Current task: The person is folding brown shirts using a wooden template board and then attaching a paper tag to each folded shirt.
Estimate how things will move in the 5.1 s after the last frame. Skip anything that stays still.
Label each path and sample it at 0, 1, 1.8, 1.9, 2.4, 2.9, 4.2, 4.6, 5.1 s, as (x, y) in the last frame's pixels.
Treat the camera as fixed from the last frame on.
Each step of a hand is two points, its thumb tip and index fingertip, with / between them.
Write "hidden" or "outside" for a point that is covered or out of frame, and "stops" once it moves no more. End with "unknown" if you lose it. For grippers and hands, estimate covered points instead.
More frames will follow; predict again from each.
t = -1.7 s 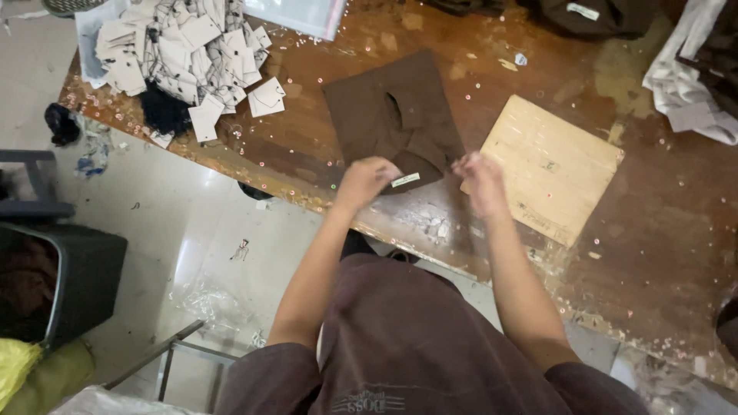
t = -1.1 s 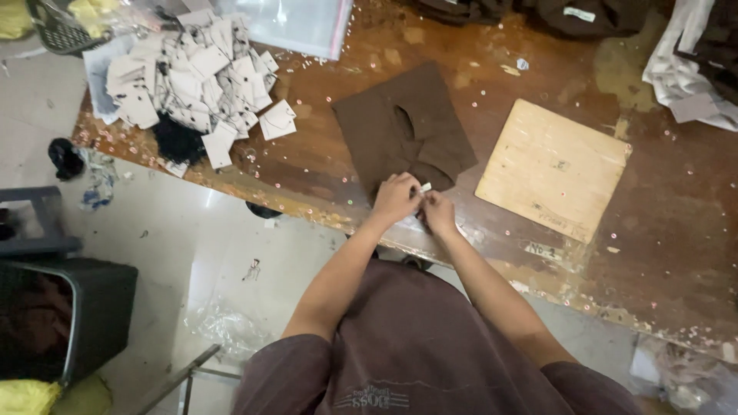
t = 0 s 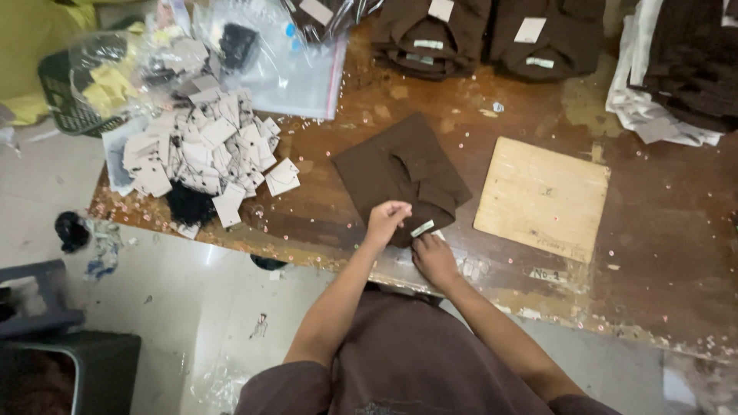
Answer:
brown collared shirt: (401, 179) (404, 178) (404, 180) (404, 180) (403, 181) (403, 181) (393, 165) (439, 16) (428, 14)
white paper tag: (438, 236) (431, 253) (432, 249) (431, 249) (432, 249) (432, 250) (395, 163) outside outside
left hand: (409, 208)/(409, 207) (422, 225)/(428, 211) (422, 223)/(429, 208) (422, 223)/(428, 209) (420, 223)/(427, 210) (421, 223)/(427, 210) (392, 162)/(378, 151) outside (434, 179)/(433, 165)
right hand: (415, 253)/(416, 244) (434, 240)/(434, 236) (427, 227)/(428, 224) (426, 228)/(426, 226) (428, 226)/(428, 224) (424, 226)/(423, 224) (406, 127)/(415, 122) outside (436, 195)/(443, 185)

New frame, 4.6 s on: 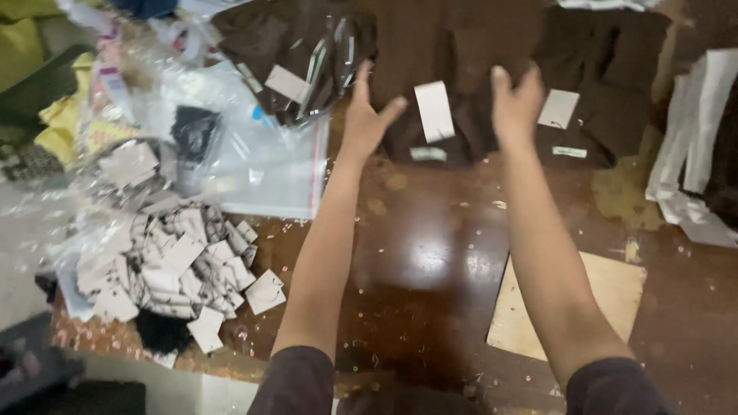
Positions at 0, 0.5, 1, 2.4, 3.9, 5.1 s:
brown collared shirt: (438, 81) (429, 99) stops
white paper tag: (434, 111) (426, 89) stops
brown collared shirt: hidden hidden outside outside (565, 397) (504, 324)
left hand: (402, 102)/(367, 62) (439, 330)/(438, 309) outside outside (327, 403)/(319, 385) (520, 357)/(520, 331)
right hand: (501, 71)/(516, 59) (441, 337)/(449, 320) outside outside (398, 321)/(395, 297) (628, 327)/(636, 333)

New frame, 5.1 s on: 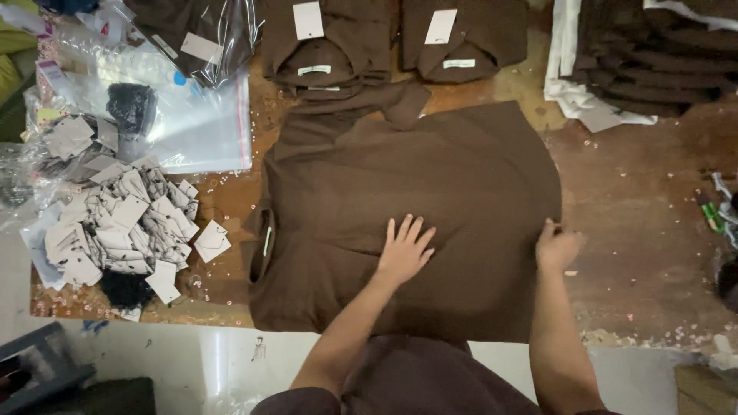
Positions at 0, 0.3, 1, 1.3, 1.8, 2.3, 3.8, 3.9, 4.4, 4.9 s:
brown collared shirt: (409, 219) (406, 223) (406, 235) (406, 235) (406, 235) (392, 231) (410, 254) (407, 266) (402, 254) (406, 211)
wooden template board: hidden hidden (577, 207) (569, 197) (655, 226) (450, 223) (250, 226) stops
left hand: (433, 251)/(433, 230) (434, 247)/(435, 225) (443, 270)/(448, 246) (443, 272)/(449, 244) (425, 263)/(427, 236) (251, 214)/(248, 206) (301, 340)/(292, 327) (284, 365)/(282, 349) (247, 254)/(218, 237) (285, 317)/(280, 314)
right hand: (551, 223)/(559, 228) (534, 215)/(540, 226) (568, 235)/(589, 251) (564, 225)/(584, 239) (682, 223)/(673, 233) (515, 251)/(514, 255) (461, 340)/(446, 324) (464, 350)/(447, 330) (481, 291)/(494, 275) (448, 292)/(468, 284)

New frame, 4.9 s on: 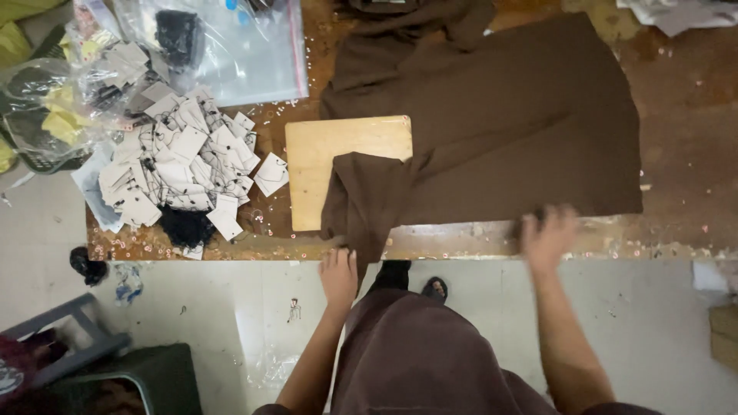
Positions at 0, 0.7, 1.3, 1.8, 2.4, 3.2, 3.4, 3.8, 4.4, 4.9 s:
brown collared shirt: (484, 133) (458, 127) (486, 126) (486, 120) (476, 161) (452, 168) (455, 168) (459, 171) (483, 168) (494, 177)
left hand: (356, 254)/(348, 253) (384, 205)/(381, 196) (355, 172)/(344, 172) (365, 74)/(353, 70) (369, 191)/(359, 179) (356, 220)/(374, 204) (373, 227)/(375, 214) (349, 197)/(335, 179) (453, 188)/(444, 174) (645, 227)/(631, 193)
right hand: (527, 216)/(548, 207) (479, 30)/(481, 8) (535, 161)/(541, 147) (538, 45)/(546, 23) (531, 137)/(539, 134) (426, 287)/(419, 292) (422, 177)/(406, 169) (407, 151)/(413, 126) (527, 132)/(530, 110) (634, 140)/(638, 113)

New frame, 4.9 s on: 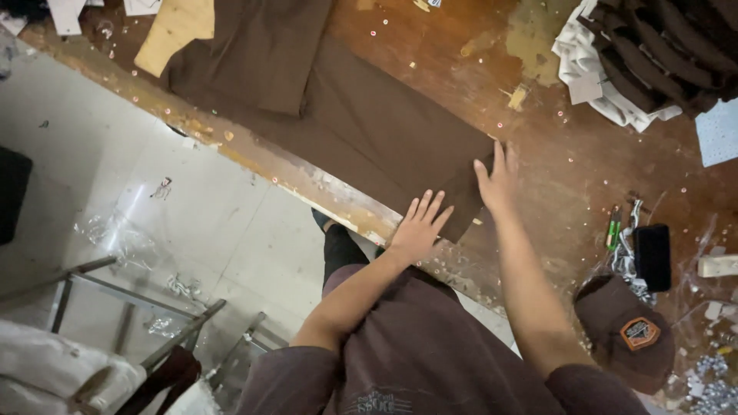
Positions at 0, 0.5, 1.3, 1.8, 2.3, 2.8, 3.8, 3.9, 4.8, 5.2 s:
brown collared shirt: (346, 121) (315, 101) (269, 82) (198, 40) (201, 40) (254, 79) (276, 77) (278, 78) outside outside
wooden template board: (175, 29) (175, 29) (175, 29) (170, 10) outside (329, 146) (455, 147) (444, 133) (450, 128) (450, 128)
left hand: (445, 244)/(451, 208) (362, 175)/(358, 185) (359, 189)/(340, 150) (142, 61)/(151, 86) (122, 47)/(119, 55) (252, 175)/(250, 163) (277, 147)/(273, 153) (277, 147)/(279, 152) (108, 17)/(116, 20) (135, 31)/(135, 22)
right hand: (478, 162)/(497, 142) (420, 108)/(434, 104) (377, 117)/(367, 115) outside (223, 7)/outside (312, 76)/(298, 68) (503, 171)/(508, 178) (470, 147)/(489, 143) outside outside

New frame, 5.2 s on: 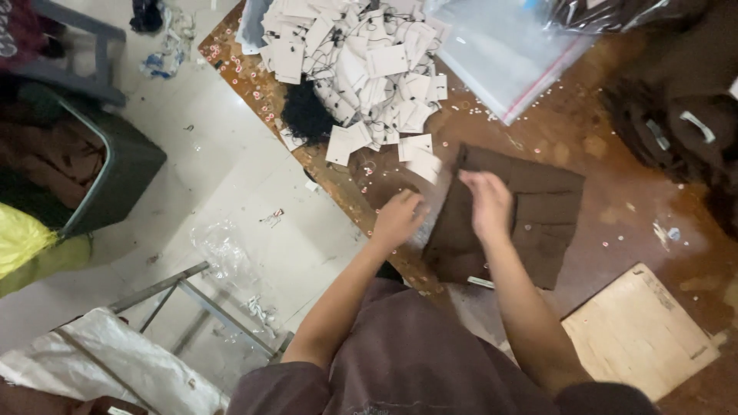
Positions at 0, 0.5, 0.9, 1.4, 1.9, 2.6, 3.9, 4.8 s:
brown collared shirt: (513, 221) (537, 271) (535, 286) (524, 265) (533, 293) (537, 297) (546, 307) (546, 309)
white paper tag: (426, 167) (589, 309) (561, 344) (563, 349) (566, 354) hidden (557, 364) (557, 365)
left hand: (424, 214)/(423, 201) (501, 328)/(498, 302) (548, 344)/(554, 337) (545, 316)/(543, 316) (557, 362)/(561, 360) (541, 322)/(544, 306) (578, 375)/(591, 355) (579, 381)/(596, 363)
right hand: (474, 177)/(468, 177) (612, 314)/(608, 305) (576, 334)/(577, 324) (560, 318)/(555, 315) (536, 327)/(531, 321) (536, 350)/(539, 340) (564, 348)/(561, 341) (560, 342)/(561, 336)

